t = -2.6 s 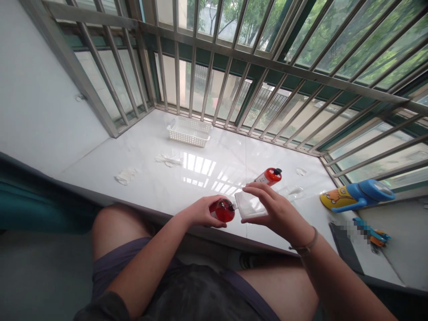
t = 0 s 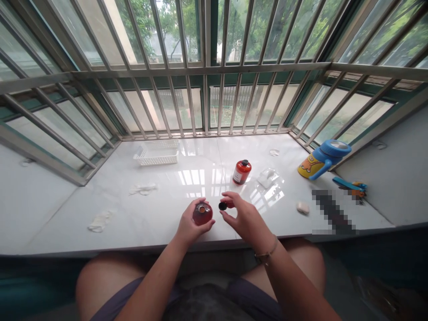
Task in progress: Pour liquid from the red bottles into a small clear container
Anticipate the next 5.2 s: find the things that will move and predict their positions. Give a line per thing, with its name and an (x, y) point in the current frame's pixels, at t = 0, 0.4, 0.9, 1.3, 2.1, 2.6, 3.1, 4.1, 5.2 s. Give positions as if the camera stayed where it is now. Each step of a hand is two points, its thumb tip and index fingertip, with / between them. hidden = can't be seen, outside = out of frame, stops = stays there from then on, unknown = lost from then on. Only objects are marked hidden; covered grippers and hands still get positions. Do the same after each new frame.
red bottle: (203, 214) (201, 215) (202, 215) (202, 215) (204, 217) (204, 200) stops
small clear square container: (237, 209) (237, 209) (237, 209) (237, 209) (237, 209) (237, 209) (237, 209) (204, 231) (201, 231)
black bottle cap: (223, 206) (200, 209) (201, 209) (201, 209) (201, 213) (204, 192) stops
white pump top: (147, 188) (147, 188) (147, 188) (147, 188) (147, 188) (147, 188) (158, 194) (193, 214) (206, 224)
left hand: (213, 220)/(205, 200) (211, 221)/(206, 204) (213, 220)/(205, 201) (214, 221)/(205, 201) (214, 224)/(206, 204) (209, 212)/(190, 183) (151, 190)/(156, 183) (192, 219)/(187, 202) (211, 235)/(207, 214)
right hand: (225, 211)/(223, 195) (204, 215)/(199, 202) (213, 214)/(216, 204) (210, 217)/(214, 208) (208, 217)/(209, 212) (217, 233)/(217, 226) (234, 213)/(243, 197) (204, 239)/(212, 214) (215, 237)/(214, 216)

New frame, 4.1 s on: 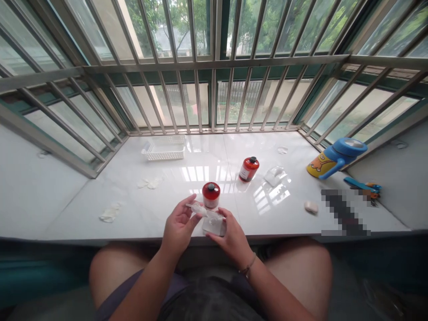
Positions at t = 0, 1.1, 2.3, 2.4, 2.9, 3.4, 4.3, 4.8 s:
red bottle: (211, 195) (211, 195) (211, 195) (211, 195) (211, 195) (211, 195) (239, 192) (250, 196)
red bottle: (249, 169) (249, 169) (249, 169) (249, 169) (249, 169) (249, 169) (249, 169) (225, 167)
small clear square container: (214, 225) (212, 224) (218, 225) (219, 225) (218, 223) (222, 223) (248, 185) (259, 169)
small clear square container: (274, 177) (274, 177) (274, 177) (274, 177) (274, 177) (274, 177) (274, 177) (241, 173)
black bottle cap: (211, 187) (211, 187) (211, 187) (211, 187) (211, 187) (211, 187) (242, 185) (254, 188)
black bottle cap: (253, 160) (253, 160) (253, 160) (253, 160) (253, 160) (253, 160) (253, 160) (226, 158)
white pump top: (199, 209) (212, 219) (219, 220) (220, 220) (220, 219) (222, 218) (247, 178) (258, 162)
white pump top: (279, 170) (279, 170) (279, 170) (279, 170) (279, 170) (279, 170) (279, 170) (243, 168)
left hand: (200, 213)/(195, 196) (217, 230)/(213, 209) (222, 233)/(218, 210) (223, 233)/(218, 210) (221, 231)/(218, 210) (220, 225)/(220, 210) (240, 204)/(234, 188) (233, 185)/(217, 167)
right hand: (210, 233)/(218, 210) (222, 231)/(221, 211) (228, 232)/(232, 214) (229, 232)/(233, 216) (227, 230)/(232, 214) (223, 221)/(226, 219) (295, 177)/(304, 170) (257, 168)/(258, 160)

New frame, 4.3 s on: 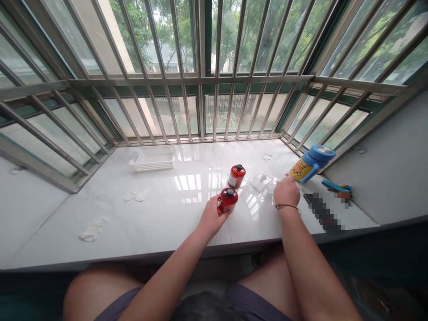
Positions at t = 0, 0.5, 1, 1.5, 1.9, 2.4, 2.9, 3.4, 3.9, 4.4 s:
red bottle: (227, 201) (238, 204) (238, 204) (238, 204) (238, 204) (236, 194) (236, 181) stops
red bottle: (236, 177) (213, 177) (205, 178) (172, 203) (163, 207) (164, 207) (163, 209) (171, 209) stops
small clear square container: (234, 194) (244, 177) (255, 180) (252, 187) stops
small clear square container: (260, 183) (228, 182) (206, 185) (206, 185) (206, 185) (206, 185) (206, 185) (204, 218) (207, 226) (207, 227)
black bottle cap: (230, 193) (239, 172) stops
black bottle cap: (239, 168) (214, 168) (205, 170) (169, 196) (160, 200) (160, 201) (160, 203) (167, 202) (169, 201) (171, 200)
white pump top: (234, 187) (244, 170) (260, 173) hidden hidden hidden (259, 178) stops
white pump top: (264, 177) (230, 176) (206, 178) (206, 178) (206, 178) (206, 178) (206, 178) (205, 211) (209, 219) (209, 219)
left hand: (228, 213)/(223, 196) (222, 193)/(206, 176) (214, 179)/(204, 168) (182, 203)/(170, 192) (175, 206)/(162, 196) (175, 206)/(161, 196) (174, 209)/(161, 192) (177, 204)/(172, 197) (179, 204)/(171, 197) (180, 204)/(171, 192)
right hand: (279, 183)/(285, 175) (244, 176)/(244, 168) (259, 177)/(260, 169) (245, 170)/(245, 167) (216, 170)/(219, 165) (238, 198)/(231, 184) (205, 182)/(210, 170) (200, 210)/(202, 207) (205, 218)/(208, 216) (205, 219)/(208, 216)

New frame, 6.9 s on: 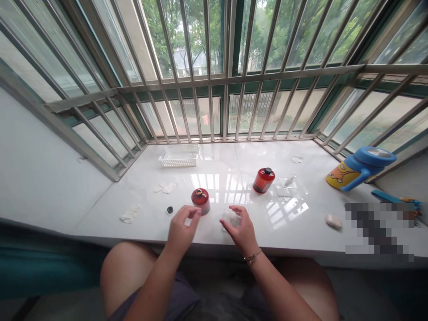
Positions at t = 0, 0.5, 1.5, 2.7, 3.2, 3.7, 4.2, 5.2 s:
red bottle: (201, 202) (201, 202) (201, 202) (201, 202) (201, 202) (201, 202) (201, 202) (206, 214)
white pump top: (233, 216) (230, 216) (226, 216) (225, 210) (223, 213) (163, 180) (164, 183) (165, 189)
left hand: (198, 213)/(200, 212) (229, 222)/(235, 212) (232, 226)/(226, 214) (230, 214)/(227, 206) (224, 218)/(223, 206) (164, 184)/(167, 178) (178, 185)/(178, 177) (215, 218)/(210, 203)

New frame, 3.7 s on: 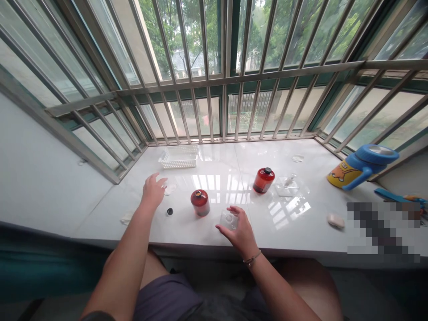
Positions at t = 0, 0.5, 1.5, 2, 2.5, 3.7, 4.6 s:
red bottle: (200, 203) (200, 203) (205, 215) (204, 223) (237, 251) (261, 238) (246, 232)
small clear square container: (229, 221) (229, 221) (237, 218) (239, 218) (239, 218) (225, 229) (227, 232)
white pump top: (163, 182) (163, 185) (164, 190) stops
left hand: (164, 186)/(167, 180) (178, 186)/(177, 179) (214, 220)/(209, 204) (214, 230)/(210, 211) (248, 273)/(239, 230) (232, 244)/(225, 215) (236, 248)/(231, 220)
right hand: (219, 225)/(231, 207) (219, 225)/(231, 208) (231, 224)/(239, 206) (239, 231)/(245, 218) (228, 262)/(241, 233) (254, 247)/(262, 225) (257, 240)/(244, 219)

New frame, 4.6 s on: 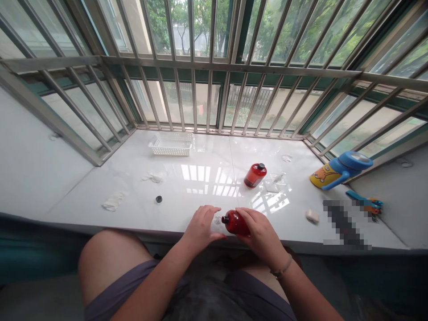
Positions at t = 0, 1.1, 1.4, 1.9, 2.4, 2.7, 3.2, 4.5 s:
red bottle: (237, 223) (234, 217) (233, 216) (232, 215) stops
right hand: (244, 230)/(235, 210) (243, 222)/(228, 206) (241, 220)/(228, 205) (239, 218)/(227, 204) (238, 217)/(227, 203) (238, 217)/(227, 203) (240, 216)/(227, 203) (240, 212)/(227, 201)

